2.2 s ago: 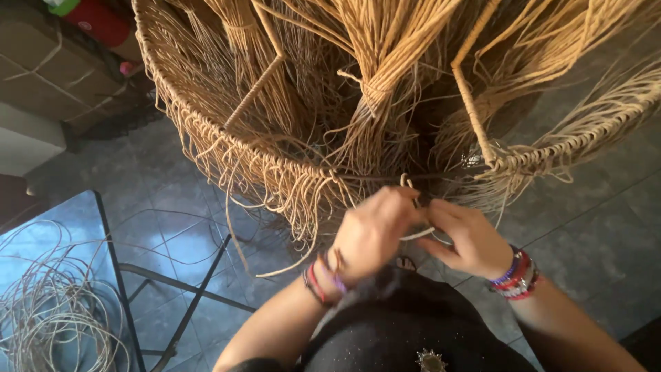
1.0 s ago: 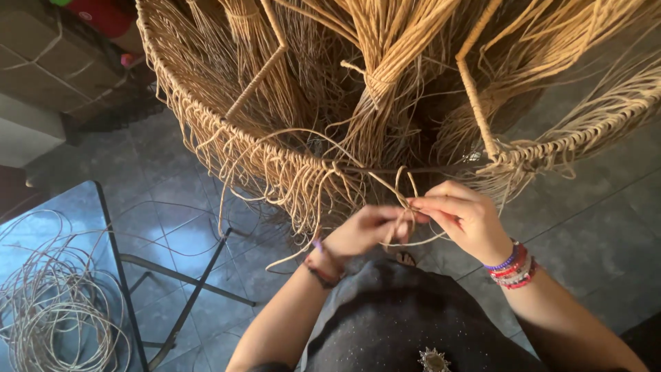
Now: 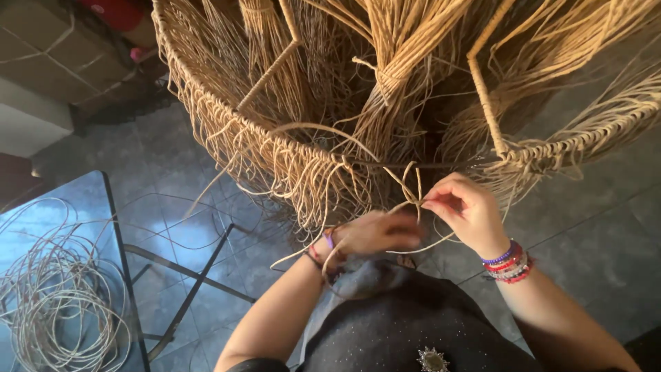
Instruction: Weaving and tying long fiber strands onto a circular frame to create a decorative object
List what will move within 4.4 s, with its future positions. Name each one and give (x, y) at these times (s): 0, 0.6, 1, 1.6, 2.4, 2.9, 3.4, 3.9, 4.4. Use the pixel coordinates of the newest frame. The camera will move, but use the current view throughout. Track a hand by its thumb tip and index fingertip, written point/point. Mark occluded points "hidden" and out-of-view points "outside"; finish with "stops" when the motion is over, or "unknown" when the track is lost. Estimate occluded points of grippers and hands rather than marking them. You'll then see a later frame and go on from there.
long tan fiber strand: (415, 202) (414, 200) (411, 205) (400, 201) (379, 175) (364, 177) (371, 180) (374, 190) (364, 175)
left hand: (414, 241)/(414, 244) (385, 227)/(394, 232) (405, 229)/(403, 234) (380, 249)/(370, 252) (368, 138)/(363, 142) (345, 127)/(363, 158) (320, 86)/(334, 127) (343, 180)/(370, 195) (317, 179)/(335, 207)
right hand: (425, 199)/(430, 197) (423, 203)/(428, 202) (418, 203)/(424, 202) (411, 203)/(416, 203) (403, 209)/(414, 236) (377, 189)/(373, 213) (378, 191)/(388, 227) (377, 209)/(373, 221) (385, 177)/(383, 164)

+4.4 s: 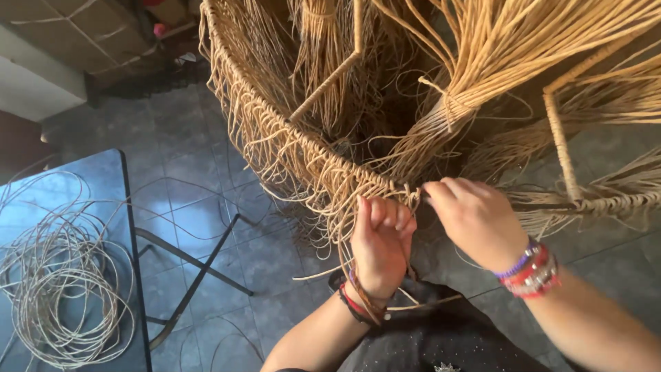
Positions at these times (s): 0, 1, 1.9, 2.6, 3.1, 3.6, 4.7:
long tan fiber strand: (409, 199) (395, 205) hidden hidden hidden hidden hidden
long tan fiber strand: hidden hidden hidden hidden hidden (70, 268) outside
circular frame with fiber fringe: (449, 106) (448, 102) (354, 111) stops
coiled pile of fiber strands: (62, 289) (62, 289) (62, 289) (62, 289) (62, 289) (62, 289) (1, 294)
left hand: (358, 197)/(374, 228) (392, 233)/(404, 230) (178, 357)/(184, 351) (119, 338)/(112, 336) (81, 312)/(77, 305) (67, 309)/(68, 301) outside
right hand: (429, 204)/(429, 190) (411, 194)/(426, 185) (175, 365)/(146, 360) (99, 323)/(66, 327) (132, 266)/(101, 263) (72, 265)/(69, 270) (17, 291)/(9, 292)

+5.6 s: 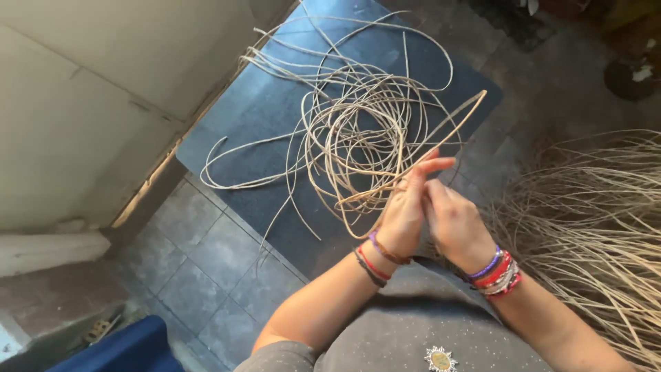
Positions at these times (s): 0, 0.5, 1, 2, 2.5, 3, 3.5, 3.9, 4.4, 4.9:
long tan fiber strand: (454, 129) (468, 146) (480, 210) (483, 195) (480, 232) (488, 226) (479, 220) (476, 216) (481, 254) (475, 244)
coiled pile of fiber strands: (362, 134) (363, 130) (358, 123) (359, 122) (369, 120) stops
left hand: (413, 163)/(446, 159) (409, 152)/(439, 173) (386, 153)/(406, 169) (377, 150)/(399, 159) (367, 150)/(384, 155) (364, 144)/(380, 146) (350, 143)/(370, 142) (358, 143)/(378, 142) (337, 137)/(358, 138) (336, 142)/(353, 140)
right hand: (427, 201)/(425, 188) (431, 197)/(424, 193) (418, 192)/(417, 195) (407, 185)/(398, 187) (401, 178)/(388, 180) (392, 174)/(386, 175) (391, 166)/(386, 175) (384, 166)/(377, 170) (389, 163)/(387, 172) (400, 175)/(399, 179)

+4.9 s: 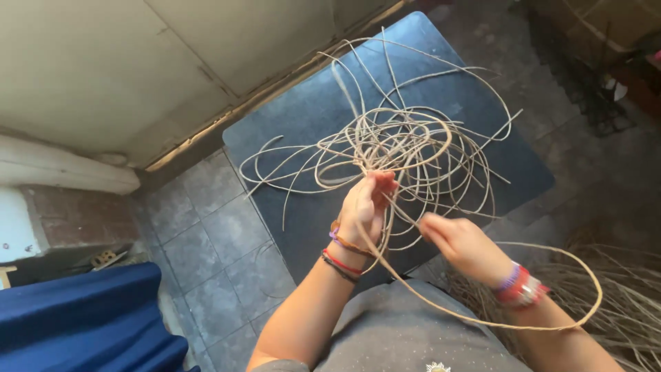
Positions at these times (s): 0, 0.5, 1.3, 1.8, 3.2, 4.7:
long tan fiber strand: (475, 321) (466, 318) (442, 286) (446, 276) outside outside
coiled pile of fiber strands: (408, 155) (403, 155) (420, 165) stops
left hand: (373, 172)/(389, 175) (369, 167)/(387, 168) (381, 262)/(383, 290) (386, 251)/(400, 263) outside outside
right hand: (424, 226)/(421, 229) (427, 236)/(426, 243) (403, 270)/(399, 275) (434, 287)/(418, 289) outside outside

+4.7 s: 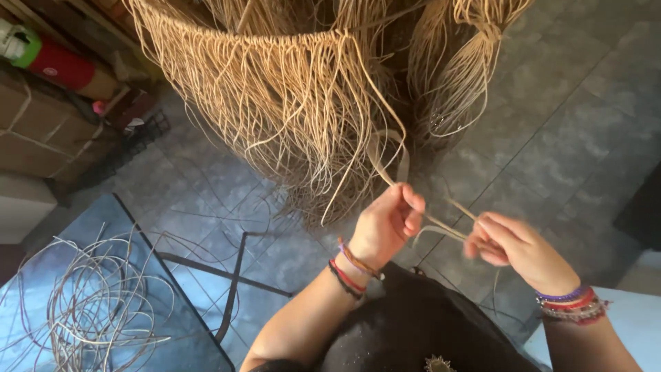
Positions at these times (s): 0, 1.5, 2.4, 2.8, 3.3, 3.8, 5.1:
long tan fiber strand: (434, 222) (479, 200) (479, 174) (465, 156) (470, 143) (476, 101) (406, 102)
left hand: (405, 195)/(422, 203) (484, 241)/(489, 226) (479, 168)/(488, 164) (467, 134)/(483, 134) (377, 79)/(374, 72) (447, 120)/(438, 127) (354, 146)/(350, 150)
right hand: (478, 220)/(482, 242) (510, 216)/(513, 240) (485, 183)/(477, 190) (472, 168)/(461, 173) (503, 145)/(499, 159) (507, 97)/(506, 106) (452, 89)/(451, 96)

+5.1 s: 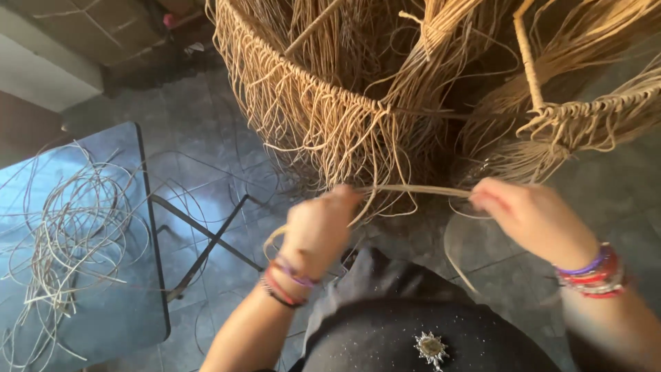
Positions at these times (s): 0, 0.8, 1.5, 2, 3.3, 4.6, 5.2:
long tan fiber strand: (423, 190) (421, 214) (419, 205) (448, 102) (467, 138) (454, 166) (456, 169)
left hand: (353, 206)/(348, 207) (397, 231)/(384, 216) (374, 198)/(366, 212) (422, 180)/(428, 163) (469, 120)/(461, 101) (454, 228)/(448, 237) (450, 214)/(445, 223)
right hand: (476, 203)/(472, 207) (447, 218)/(440, 220) (465, 218)/(463, 221) (490, 114)/(478, 107) (473, 157)/(466, 149) (463, 169)/(460, 163) (464, 171)/(467, 166)

